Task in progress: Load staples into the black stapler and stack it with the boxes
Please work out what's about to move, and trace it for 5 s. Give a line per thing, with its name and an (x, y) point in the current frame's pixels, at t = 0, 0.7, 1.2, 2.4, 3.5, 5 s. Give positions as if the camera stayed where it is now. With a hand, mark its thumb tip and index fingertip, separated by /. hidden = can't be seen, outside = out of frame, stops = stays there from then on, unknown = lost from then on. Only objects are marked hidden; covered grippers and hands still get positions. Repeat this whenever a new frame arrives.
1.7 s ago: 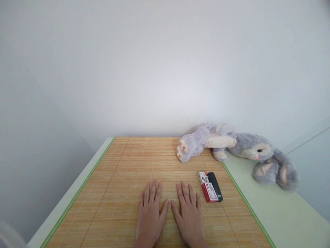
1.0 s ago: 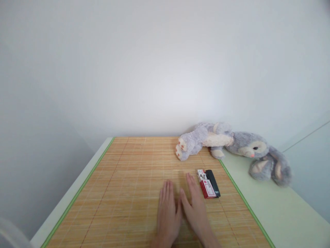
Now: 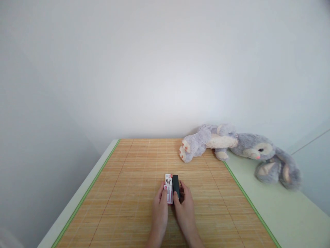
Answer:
black stapler: (176, 187) (189, 187) (189, 187) (176, 188) stops
white box with black picture: (169, 180) (164, 172) stops
small red-bordered staple box: hidden (156, 179) (150, 173) stops
red-bordered staple box: (169, 194) (159, 197) (152, 199) (136, 190) stops
red and white staple box with grey picture: hidden (167, 196) (167, 196) (170, 213) (170, 212) (161, 209)
left hand: (167, 188)/(166, 181) (157, 182)/(155, 174) (154, 197)/(153, 190) (158, 210)/(159, 196) (164, 224)/(162, 207) (162, 218)/(159, 194)
right hand: (176, 192)/(180, 181) (189, 191)/(194, 181) (189, 191)/(194, 181) (181, 193)/(174, 187) (188, 201)/(187, 205) (163, 192)/(163, 192)

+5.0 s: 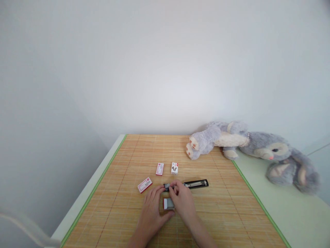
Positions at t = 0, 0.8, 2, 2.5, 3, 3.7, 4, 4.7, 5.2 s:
black stapler: (186, 185) (186, 185) (186, 185) (186, 186) (173, 185) (193, 189) (198, 191) (195, 191) (195, 191)
white box with black picture: (174, 168) (174, 168) (174, 168) (174, 168) (174, 168) (174, 168) (174, 168) (174, 168) (162, 177)
red-bordered staple box: (144, 185) (144, 185) (144, 185) (144, 185) (144, 185) (146, 184) (154, 186) hidden hidden
red and white staple box with grey picture: (169, 204) (169, 205) (174, 204) (175, 203) (176, 205) (150, 193) (158, 190) (160, 191) (161, 193)
left hand: (170, 212)/(166, 189) (164, 212)/(169, 202) (173, 209)/(173, 194) (177, 205)/(174, 190) (180, 208)/(175, 194) (151, 193)/(149, 184) (158, 190)/(157, 174) (160, 189)/(160, 176) (162, 192)/(164, 178)
right hand: (171, 188)/(170, 188) (175, 204)/(171, 206) (182, 212)/(177, 198) (206, 188)/(202, 183) (172, 189)/(174, 184) (191, 189)/(193, 189) (196, 191)/(196, 189) (177, 175)/(173, 164) (168, 184)/(166, 168)

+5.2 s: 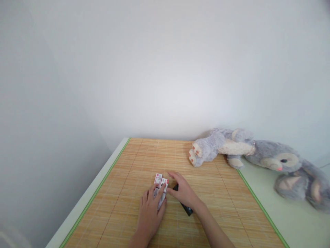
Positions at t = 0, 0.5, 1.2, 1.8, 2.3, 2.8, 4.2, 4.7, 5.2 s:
black stapler: (185, 203) (186, 194) (156, 196) (143, 193) stops
white box with black picture: (164, 184) (157, 187) (143, 182) (140, 181) stops
small red-bordered staple box: (158, 180) (151, 182) (137, 180) stops
red and white staple box with grey picture: (162, 200) (153, 203) (139, 197) (138, 196) stops
left hand: (163, 199)/(166, 184) (151, 199)/(152, 184) (142, 195)/(142, 183) (136, 191)/(139, 180) (134, 193)/(139, 180) (141, 197)/(142, 182) (178, 206)/(175, 187) stops
right hand: (169, 190)/(168, 174) (183, 195)/(182, 182) (153, 211)/(155, 187) (141, 212)/(144, 191) (143, 210)/(144, 190) (179, 210)/(178, 191) (186, 208)/(191, 190) unknown

